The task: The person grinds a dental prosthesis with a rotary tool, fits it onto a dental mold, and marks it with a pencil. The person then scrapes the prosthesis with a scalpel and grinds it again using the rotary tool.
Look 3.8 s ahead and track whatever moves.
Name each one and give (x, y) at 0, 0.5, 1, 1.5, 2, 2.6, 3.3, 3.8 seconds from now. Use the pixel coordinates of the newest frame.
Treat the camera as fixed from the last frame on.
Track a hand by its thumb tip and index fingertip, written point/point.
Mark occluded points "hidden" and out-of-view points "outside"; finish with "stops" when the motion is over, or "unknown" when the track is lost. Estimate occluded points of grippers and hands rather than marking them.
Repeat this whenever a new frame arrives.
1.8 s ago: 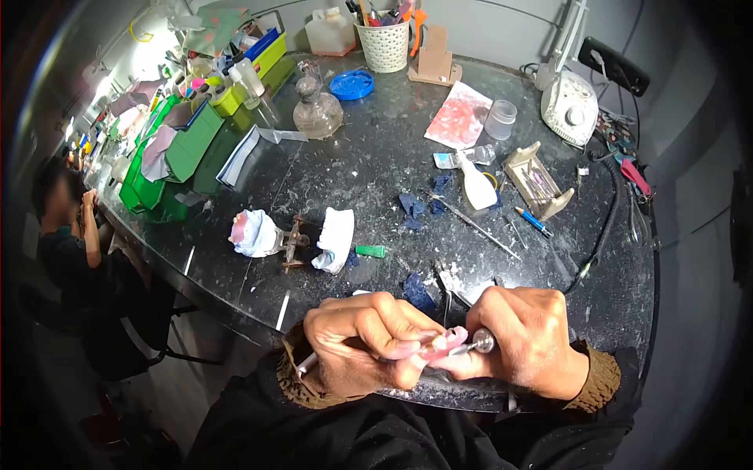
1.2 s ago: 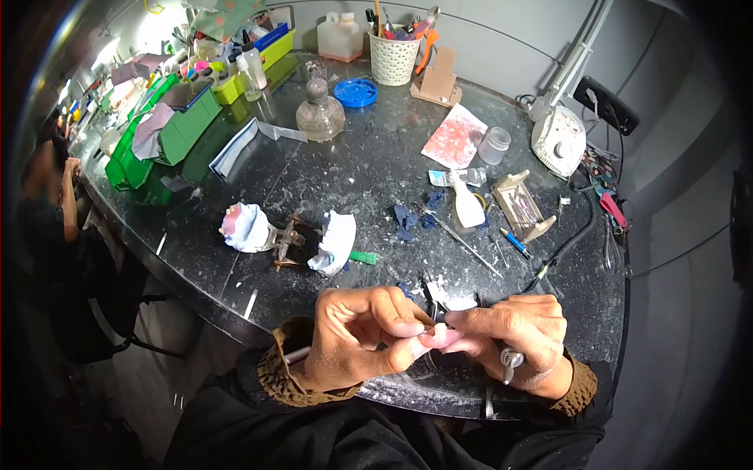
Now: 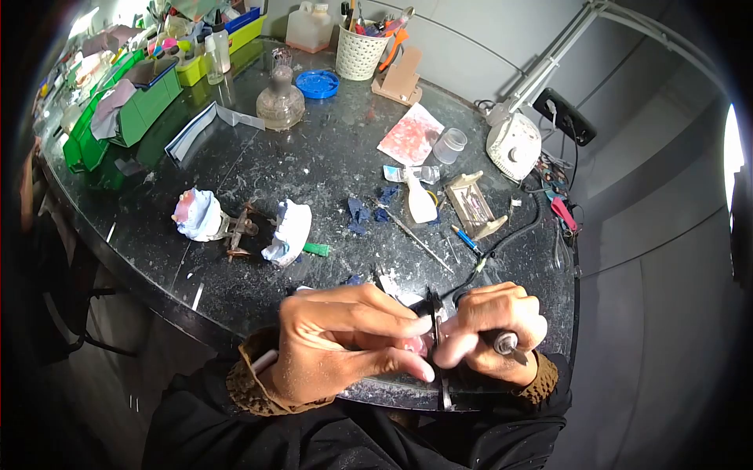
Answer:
pink dental prosthesis: (416, 345) (434, 364) (429, 363) (428, 365) (418, 339) (410, 340) (407, 352) (405, 352)
gray rotary tool handpiece: (502, 341) (460, 343) (455, 356) (455, 357) (496, 344) (494, 331) (484, 357) (452, 340)
left hand: (424, 374)/(418, 336) (418, 366)/(423, 357) (414, 365)/(419, 356) (414, 371)/(422, 357) (397, 347)/(401, 334) (398, 358)/(378, 268) (406, 365)/(403, 342) (394, 353)/(403, 340)
right hand: (430, 363)/(444, 321) (428, 400)/(437, 345) (418, 402)/(432, 350) (419, 406)/(436, 349) (413, 368)/(425, 327) (428, 351)/(441, 340) (445, 351)/(424, 331) (399, 374)/(453, 333)

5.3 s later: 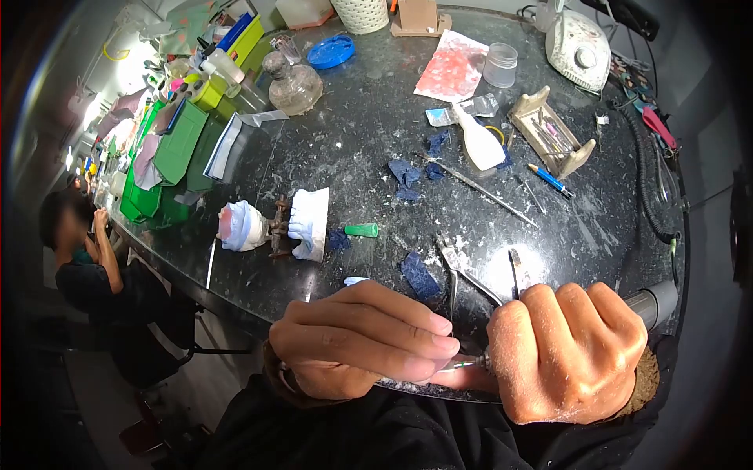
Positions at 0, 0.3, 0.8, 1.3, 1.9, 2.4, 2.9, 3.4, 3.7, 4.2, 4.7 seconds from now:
pink dental prosthesis: hidden hidden (385, 332) (333, 373) (326, 394) (322, 414) (318, 428) (325, 447) (364, 451) (387, 445) (408, 439)
gray rotary tool handpiece: (565, 337) (567, 337) (575, 285) (601, 86) (573, 130) stops
metal scalpel: hidden hidden hidden (527, 328) (527, 328) (527, 328) (529, 315) (518, 411) outside outside (494, 433)
left hand: (437, 373)/(427, 368) (426, 362)/(429, 365) (388, 338)/(375, 312) (326, 369)/(298, 363) (320, 384)/(284, 380) (381, 451)/(411, 434) (291, 432)/(323, 415) (302, 459)/(336, 431) outside/(370, 436) (360, 463)/(385, 434) (404, 446)/(409, 430)
right hand: (443, 353)/(534, 340) (477, 338)/(542, 342) (478, 333)/(565, 285) (583, 99)/(592, 66) (390, 318)/(414, 240) (427, 458)/(391, 450) (544, 353)/(549, 349) (612, 365)/(614, 361) outside outside (449, 439)/(467, 429)

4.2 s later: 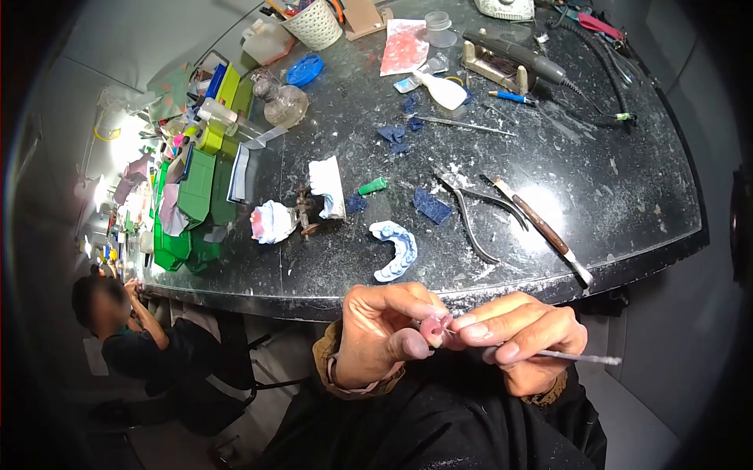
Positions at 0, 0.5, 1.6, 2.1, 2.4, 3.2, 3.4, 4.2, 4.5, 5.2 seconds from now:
pink dental prosthesis: (434, 330) (455, 323) (434, 326) (424, 317) (434, 315) (438, 336) (451, 323) (450, 324) (465, 324) (454, 333)
metal scalpel: (539, 351) (543, 306) (513, 380) (554, 374) (522, 369) (557, 355) (538, 373) (553, 328) (536, 313) (526, 319)
left hand: (413, 358)/(430, 320) (454, 334)/(452, 312) (440, 336)/(421, 317) (429, 331)/(403, 299) (452, 339)/(426, 307) (451, 331)/(439, 316) (458, 332)/(453, 311) (455, 338)/(437, 332) (458, 337)/(443, 318) (467, 351)/(456, 309)
right hand: (472, 362)/(501, 353) (499, 322)/(513, 308) (475, 393)/(464, 364) (499, 344)/(507, 322) (494, 375)/(483, 363) (502, 336)/(507, 319) (482, 371)/(485, 355) (514, 315)/(514, 303) (478, 323)/(485, 299) (472, 329)/(479, 311)

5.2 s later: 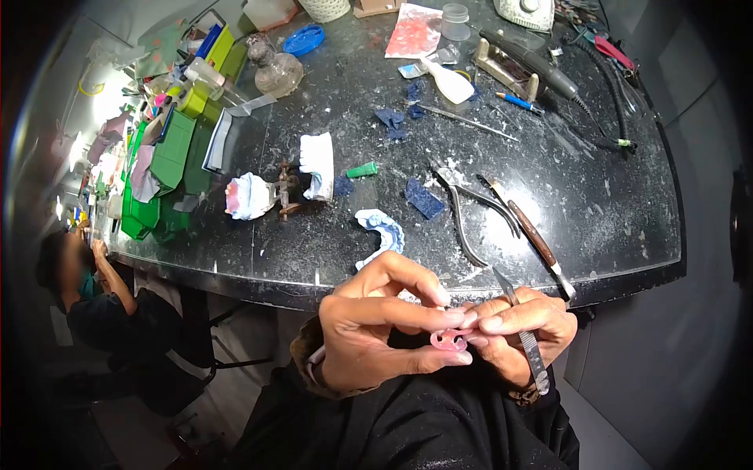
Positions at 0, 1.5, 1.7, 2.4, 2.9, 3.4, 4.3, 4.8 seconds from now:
pink dental prosthesis: (449, 340) (434, 316) (430, 313) (434, 309) (444, 317) (452, 306) (433, 275) (426, 299)
metal scalpel: (524, 330) (527, 369) (492, 382) (494, 385) (530, 341) (510, 336) (480, 307) (469, 331)
blue horseshoe-shaped dental mold: (387, 236) (387, 236) (387, 236) (387, 236) (387, 236) (387, 236) (409, 275) (404, 285)
left hand: (461, 359)/(458, 316) (434, 329)/(412, 330) (436, 328)/(410, 329) (438, 322)/(418, 323) (438, 333)/(424, 324) (421, 308)/(420, 314) (434, 304)/(402, 245) (430, 316)/(422, 275)
right hand: (466, 336)/(479, 319) (476, 362)/(494, 314) (439, 371)/(452, 354) (463, 369)/(460, 344) (474, 338)/(492, 309) (457, 323)/(477, 300) (432, 297)/(447, 269) (421, 332)/(436, 307)

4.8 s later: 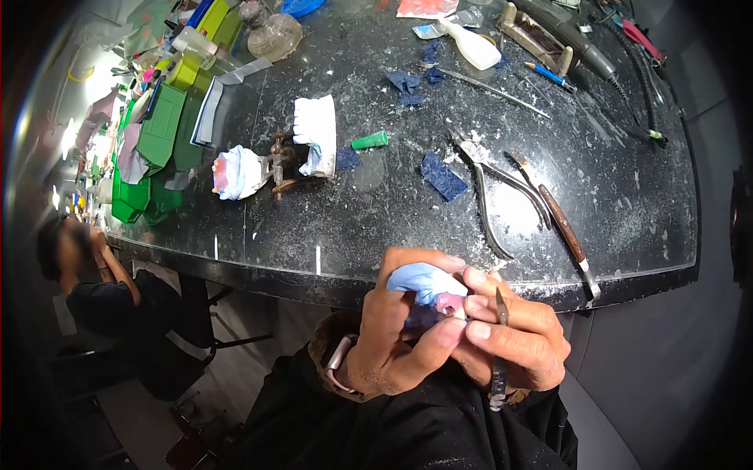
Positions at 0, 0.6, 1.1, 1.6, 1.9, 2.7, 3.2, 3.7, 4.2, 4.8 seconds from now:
pink dental prosthesis: (449, 305) (429, 353) (471, 343) (497, 336) (496, 349) (482, 338) (462, 370) (468, 354) (480, 302) (434, 348)
metal scalpel: (500, 349) (490, 362) (505, 371) (560, 336) (549, 341) (541, 340) (512, 347) (507, 344) (543, 338) (537, 365)
blue horseshoe-shaped dental mold: (425, 290) (407, 331) (439, 334) (464, 332) (464, 354) (445, 342) (432, 378) (437, 360) (437, 293) (415, 341)
left hand: (452, 324)/(445, 275) (425, 362)/(418, 305) (468, 355)/(458, 298) (495, 354)/(485, 293) (487, 374)/(480, 326) (467, 332)/(457, 305) (437, 363)/(461, 334) (442, 357)/(449, 331) (469, 324)/(467, 290) (433, 384)/(481, 295)
right hand: (441, 344)/(465, 321) (425, 381)/(444, 321) (457, 348)/(478, 310) (499, 338)/(488, 283) (496, 358)/(480, 310) (471, 358)/(486, 302) (466, 366)/(462, 343) (461, 355)/(468, 322) (464, 354)/(489, 272) (463, 342)/(469, 323)

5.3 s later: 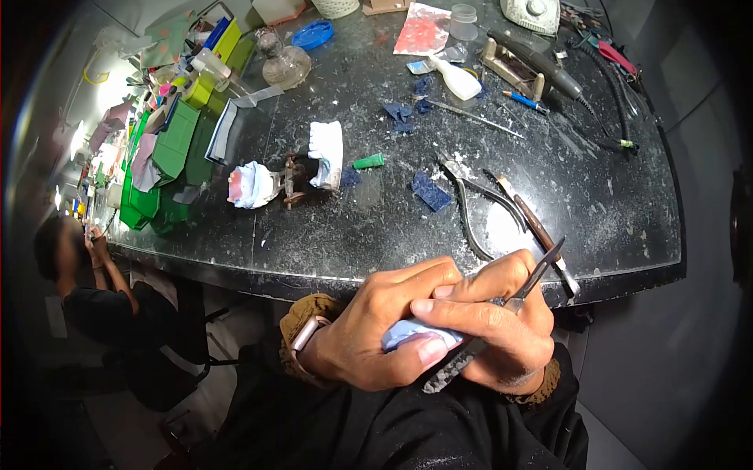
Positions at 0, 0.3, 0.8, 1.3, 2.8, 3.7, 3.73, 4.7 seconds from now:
pink dental prosthesis: (426, 340) (435, 342) (450, 346) (448, 351) (406, 284) (410, 277) (411, 276) (427, 287)
metal scalpel: (497, 321) (498, 314) (508, 313) (498, 322) (508, 333) (515, 333) (515, 333) (529, 361)
blue horseshoe-shaped dental mold: (414, 335) (418, 343) (434, 338) (433, 338) (421, 286) (428, 285) (428, 285) (440, 298)
left hand: (438, 348)/(443, 312) (438, 347)/(452, 313) (443, 356)/(450, 307) (445, 350)/(437, 310) (371, 290)/(466, 266) (377, 275)/(466, 260) (374, 276)/(465, 262) (384, 275)/(480, 287)
right hand: (433, 321)/(427, 299) (435, 341)/(424, 317) (436, 344)/(430, 302) (443, 346)/(428, 331) (437, 321)/(462, 295) (435, 329)/(468, 300) (434, 330)/(468, 301) (448, 396)/(493, 338)

